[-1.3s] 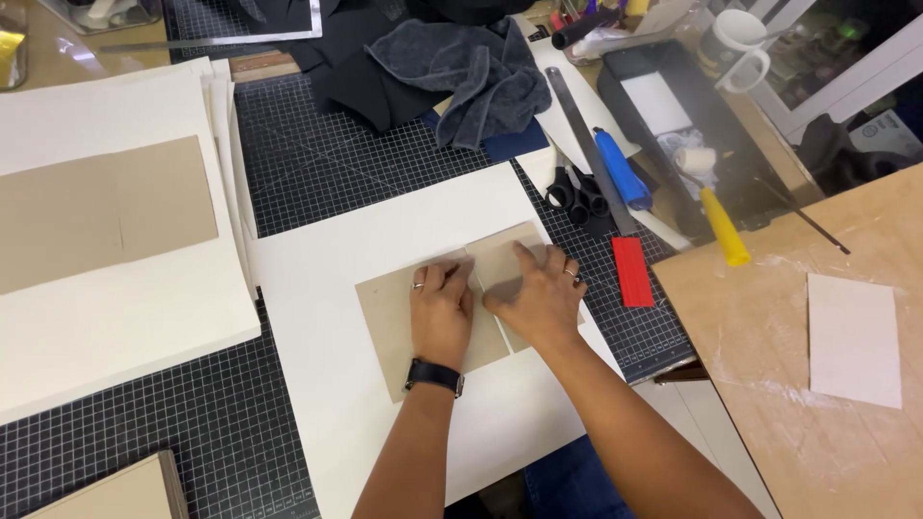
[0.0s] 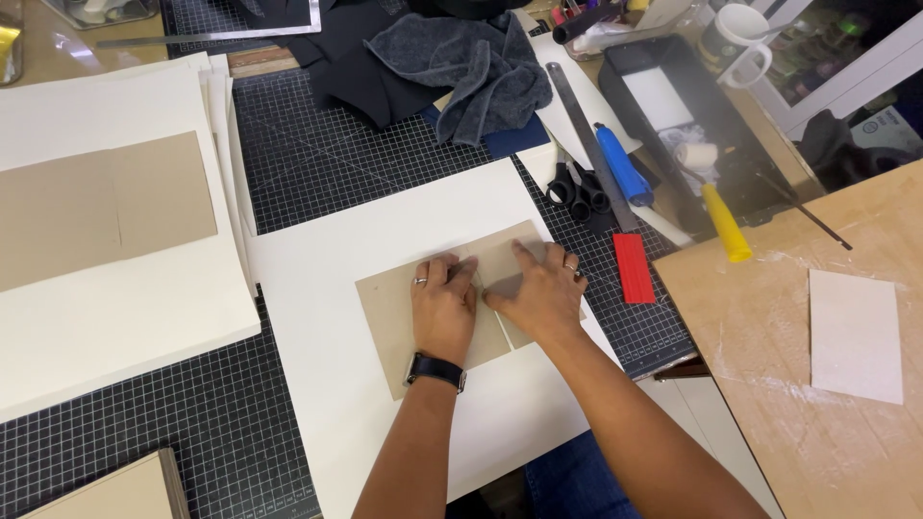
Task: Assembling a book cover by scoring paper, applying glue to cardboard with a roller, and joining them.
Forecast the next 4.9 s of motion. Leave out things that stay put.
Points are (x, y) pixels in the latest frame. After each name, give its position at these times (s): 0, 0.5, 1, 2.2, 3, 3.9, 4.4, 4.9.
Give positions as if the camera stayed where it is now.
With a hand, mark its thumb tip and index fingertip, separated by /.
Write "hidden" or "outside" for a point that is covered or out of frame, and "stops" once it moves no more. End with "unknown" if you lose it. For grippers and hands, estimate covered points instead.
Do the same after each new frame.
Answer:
left hand: (463, 283)/(474, 264) (462, 282)/(473, 264) (463, 283)/(473, 264) (485, 293)/(474, 263) (496, 304)/(477, 261) (518, 349)/(486, 265) unknown
right hand: (482, 298)/(519, 248) (481, 297)/(517, 248) (484, 298)/(516, 248) (498, 305)/(519, 236) (547, 285)/(552, 247) (556, 317)/(531, 242) (574, 341)/(529, 239) (571, 340)/(522, 238)

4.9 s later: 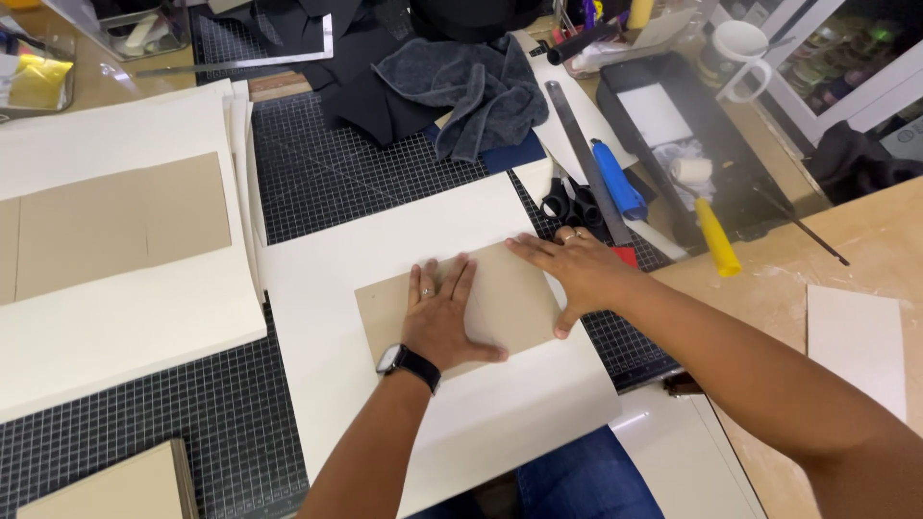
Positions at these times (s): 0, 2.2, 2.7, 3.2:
large white paper sheet: (438, 347) (407, 432) (322, 363) (396, 312)
tan cardboard panel: (511, 296) (508, 469) (352, 343) (420, 308)
tan cardboard panel: (412, 332) (402, 387) (280, 436) (342, 342)
left hand: (506, 356)/(473, 263) outside (214, 267)/(206, 264) (379, 179)/(372, 148)

